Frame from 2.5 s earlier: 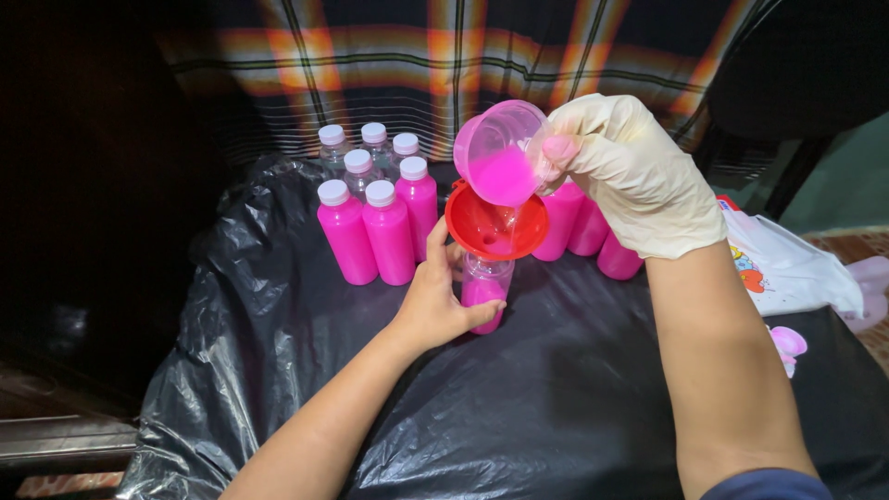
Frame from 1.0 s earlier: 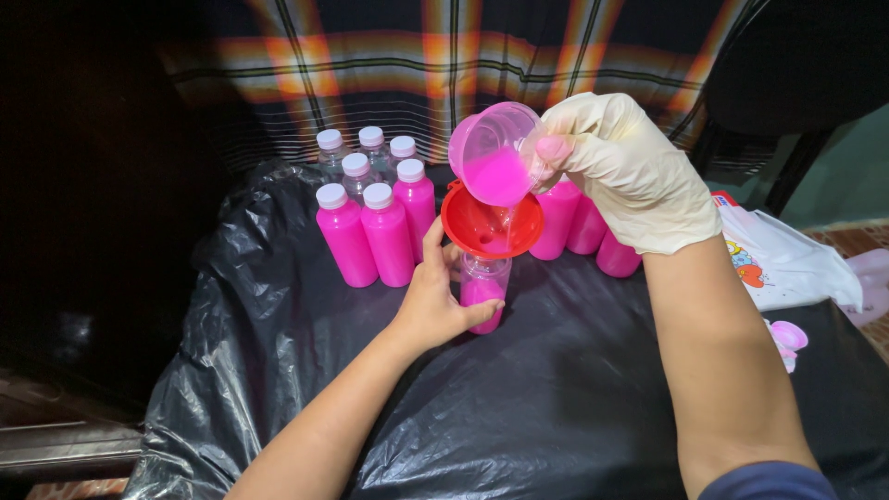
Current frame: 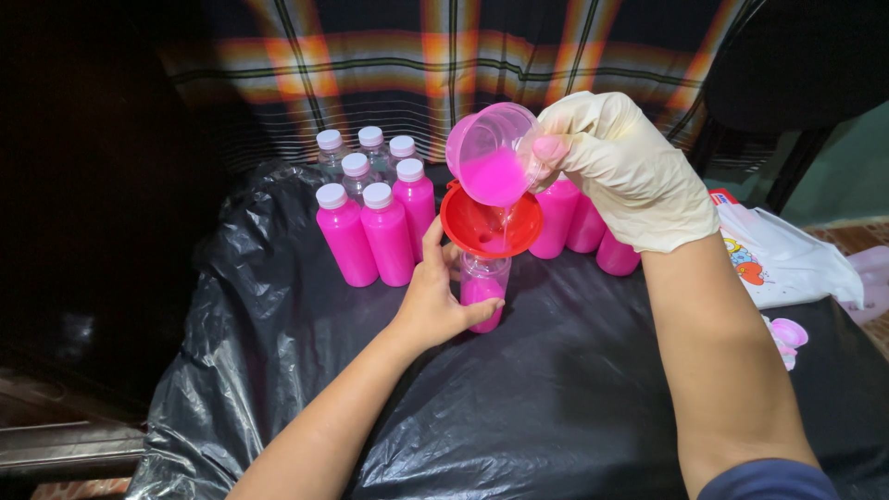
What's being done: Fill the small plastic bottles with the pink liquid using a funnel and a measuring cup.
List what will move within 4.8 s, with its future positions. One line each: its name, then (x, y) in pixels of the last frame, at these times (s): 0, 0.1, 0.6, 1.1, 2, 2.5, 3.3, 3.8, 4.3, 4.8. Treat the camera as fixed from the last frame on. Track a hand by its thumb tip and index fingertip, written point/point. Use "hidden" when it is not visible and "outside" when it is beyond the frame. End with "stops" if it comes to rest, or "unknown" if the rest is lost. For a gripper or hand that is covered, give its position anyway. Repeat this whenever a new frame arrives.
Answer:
right hand: (529, 143)/(525, 158) (528, 144)/(527, 160) (530, 143)/(527, 161) (531, 142)/(529, 162) (534, 144)/(527, 162) (528, 144)/(539, 163) stops

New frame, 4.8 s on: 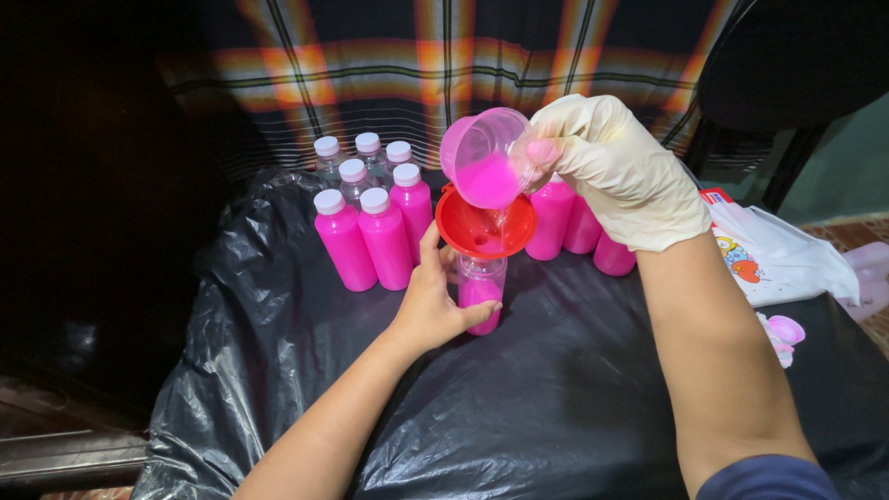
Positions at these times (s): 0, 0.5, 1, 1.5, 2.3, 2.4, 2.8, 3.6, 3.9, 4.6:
left hand: (504, 307)/(447, 210) (503, 308)/(448, 211) (501, 308)/(454, 215) (500, 309)/(454, 215) (501, 308)/(456, 215) (501, 308)/(456, 215) (500, 308)/(455, 215) (497, 305)/(480, 232) stops

